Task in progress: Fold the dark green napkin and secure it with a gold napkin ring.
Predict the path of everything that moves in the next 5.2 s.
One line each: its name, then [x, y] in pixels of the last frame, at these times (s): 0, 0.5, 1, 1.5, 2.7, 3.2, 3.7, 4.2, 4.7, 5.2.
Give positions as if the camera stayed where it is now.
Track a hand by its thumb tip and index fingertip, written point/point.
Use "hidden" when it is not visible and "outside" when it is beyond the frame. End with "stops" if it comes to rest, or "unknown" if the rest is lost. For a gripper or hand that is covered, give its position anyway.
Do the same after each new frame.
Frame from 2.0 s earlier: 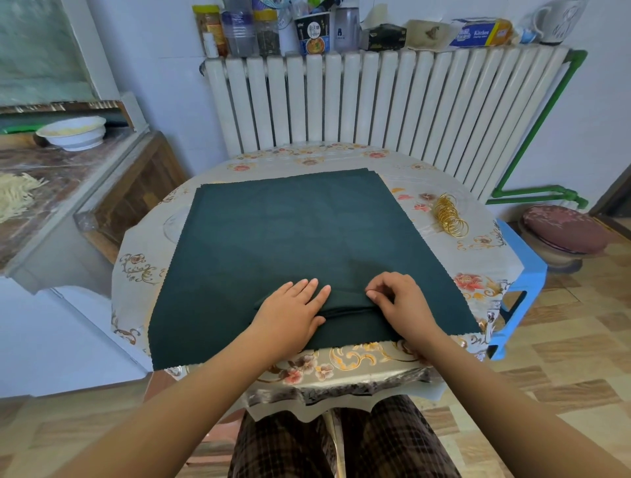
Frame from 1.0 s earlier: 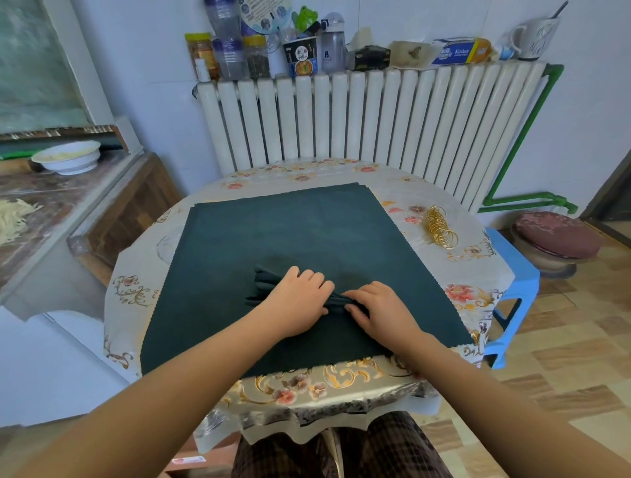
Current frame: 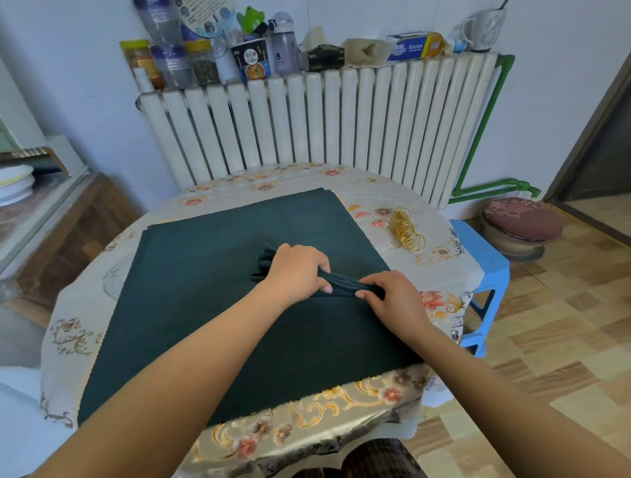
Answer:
dark green napkin: [327, 280] [354, 255] [355, 253] [349, 255] [338, 247] [329, 265] [310, 267] [320, 286] stops
gold leaf napkin ring: hidden hidden hidden hidden [416, 252] [363, 274] [330, 277] [328, 298] stops
left hand: [338, 280]/[330, 271] [362, 253]/[354, 248] [359, 252]/[355, 247] [357, 253]/[351, 248] [339, 244]/[333, 240] [336, 268]/[335, 256] [321, 281]/[338, 241] [295, 267]/[281, 252] [301, 253]/[290, 266] [280, 261]/[285, 271]
right hand: [358, 286]/[358, 276] [380, 268]/[381, 257] [378, 270]/[390, 243] [380, 271]/[384, 257] [409, 253]/[413, 241] [355, 285]/[357, 264] [323, 286]/[324, 267] [312, 295]/[332, 297] [327, 245]/[337, 239] [348, 249]/[348, 263]

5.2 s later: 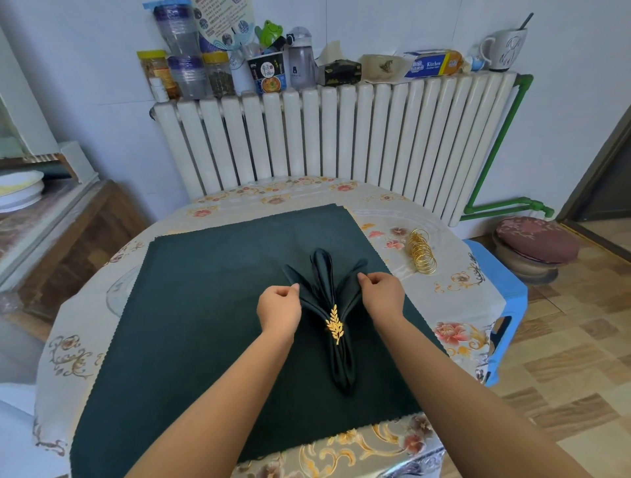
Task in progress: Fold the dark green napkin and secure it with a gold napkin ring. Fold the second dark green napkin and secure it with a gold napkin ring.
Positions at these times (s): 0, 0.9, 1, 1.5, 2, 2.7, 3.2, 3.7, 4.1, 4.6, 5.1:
dark green napkin: [333, 313] [328, 305] [323, 300] [271, 230] [215, 190] [208, 194] stops
gold leaf napkin ring: [335, 325] [331, 319] [325, 313] [274, 244] [219, 199] [210, 199] stops
dark green napkin: [251, 298] [251, 298] [251, 298] [251, 298] [251, 298] [251, 298] [251, 298] [251, 298] [251, 298] [251, 298] [273, 316]
left hand: [292, 283]/[296, 295] [327, 315]/[324, 320] [323, 311]/[320, 315] [268, 241]/[265, 241] [220, 199]/[217, 200] [205, 200]/[201, 203] [204, 229]/[212, 231] [243, 341]/[251, 342] [265, 434]/[267, 405] [274, 457]/[271, 430] [240, 385]/[240, 399]
right hand: [363, 273]/[363, 288] [334, 312]/[331, 331] [327, 310]/[322, 321] [274, 242]/[279, 240] [219, 201]/[218, 202] [214, 202]/[215, 200] [233, 232]/[227, 226] [264, 328]/[251, 320] [308, 431]/[299, 405] [309, 423]/[312, 431] [293, 398]/[300, 379]

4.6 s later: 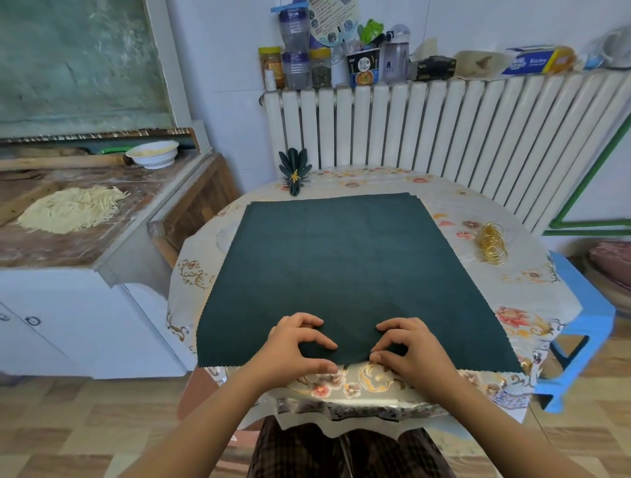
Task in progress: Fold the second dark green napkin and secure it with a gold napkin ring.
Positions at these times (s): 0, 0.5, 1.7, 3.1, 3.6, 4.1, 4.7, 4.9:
dark green napkin: [343, 261] [343, 274] [344, 317] [348, 334] [351, 353] [348, 348] [361, 334] [361, 330]
left hand: [339, 367]/[339, 348] [319, 309]/[317, 320] [283, 261]/[276, 267] [283, 248]/[275, 248] [272, 260]/[270, 259] [271, 252]/[261, 261] [349, 320]/[344, 308] [356, 333]/[346, 311]
right hand: [369, 353]/[372, 356] [359, 328]/[365, 319] [398, 256]/[408, 261] [389, 247]/[391, 247] [399, 266]/[407, 266] [415, 262]/[409, 265] [368, 306]/[363, 304] [365, 327]/[365, 315]

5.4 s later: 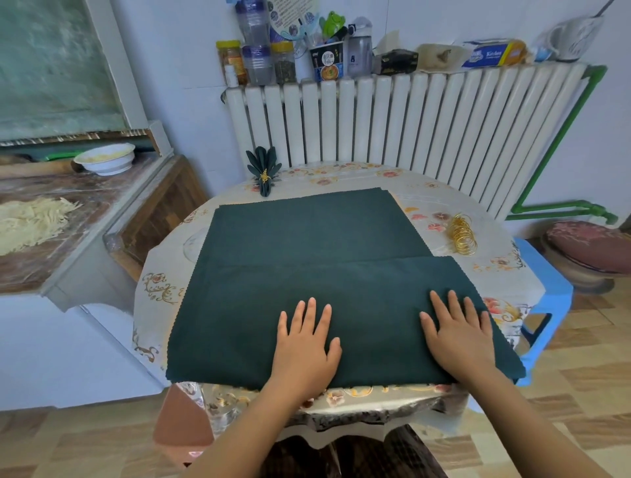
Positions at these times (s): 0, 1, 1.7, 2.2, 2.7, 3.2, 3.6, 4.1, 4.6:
left hand: [336, 332]/[326, 298] [242, 274]/[234, 258] [288, 299]/[276, 291] [272, 310]/[278, 305] [272, 331]/[265, 300] [273, 332]/[266, 300] [280, 341]/[275, 305] [282, 340]/[277, 304] [294, 337]/[287, 302]
right hand: [424, 310]/[434, 287] [313, 322]/[323, 311] [329, 304]/[320, 289] [319, 330]/[320, 330] [330, 324]/[321, 313] [328, 320]/[321, 310] [324, 330]/[320, 308] [328, 340]/[320, 315] [322, 342]/[318, 317]

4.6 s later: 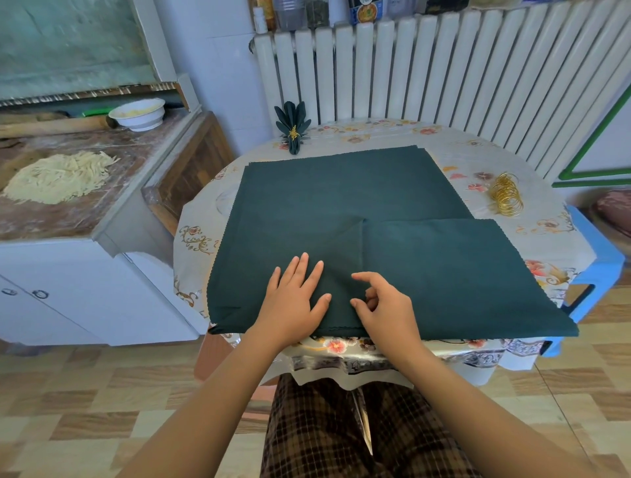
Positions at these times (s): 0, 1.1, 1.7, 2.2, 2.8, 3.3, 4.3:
dark green napkin: [373, 277] [376, 282] [373, 277] [371, 277] [372, 282] [378, 278] [375, 290]
left hand: [326, 289]/[319, 256] [341, 273]/[327, 243] [337, 272]/[329, 244] [352, 247]/[358, 229] [355, 246]/[357, 227] [355, 246]/[357, 228] [387, 267]/[368, 232]
right hand: [355, 294]/[351, 271] [345, 246]/[340, 232] [350, 293]/[362, 260] [358, 303]/[362, 263] [434, 225]/[444, 217] [480, 223]/[487, 221] [377, 312]/[372, 305]

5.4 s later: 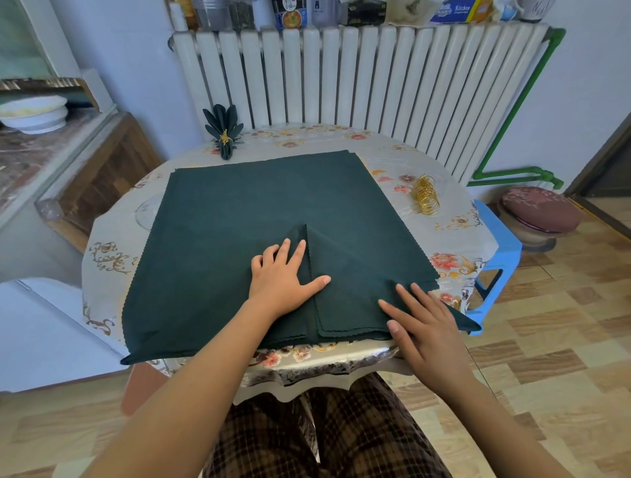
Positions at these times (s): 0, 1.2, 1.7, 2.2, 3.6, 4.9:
left hand: [327, 274]/[303, 237] [274, 329]/[275, 317] [231, 331]/[261, 320] [240, 222]/[240, 210] [303, 245]/[312, 233] [329, 289]/[320, 257]
right hand: [390, 316]/[382, 295] [299, 344]/[295, 329] [303, 328]/[304, 332] [296, 321]/[311, 335] [299, 327]/[297, 319] [398, 300]/[382, 267]

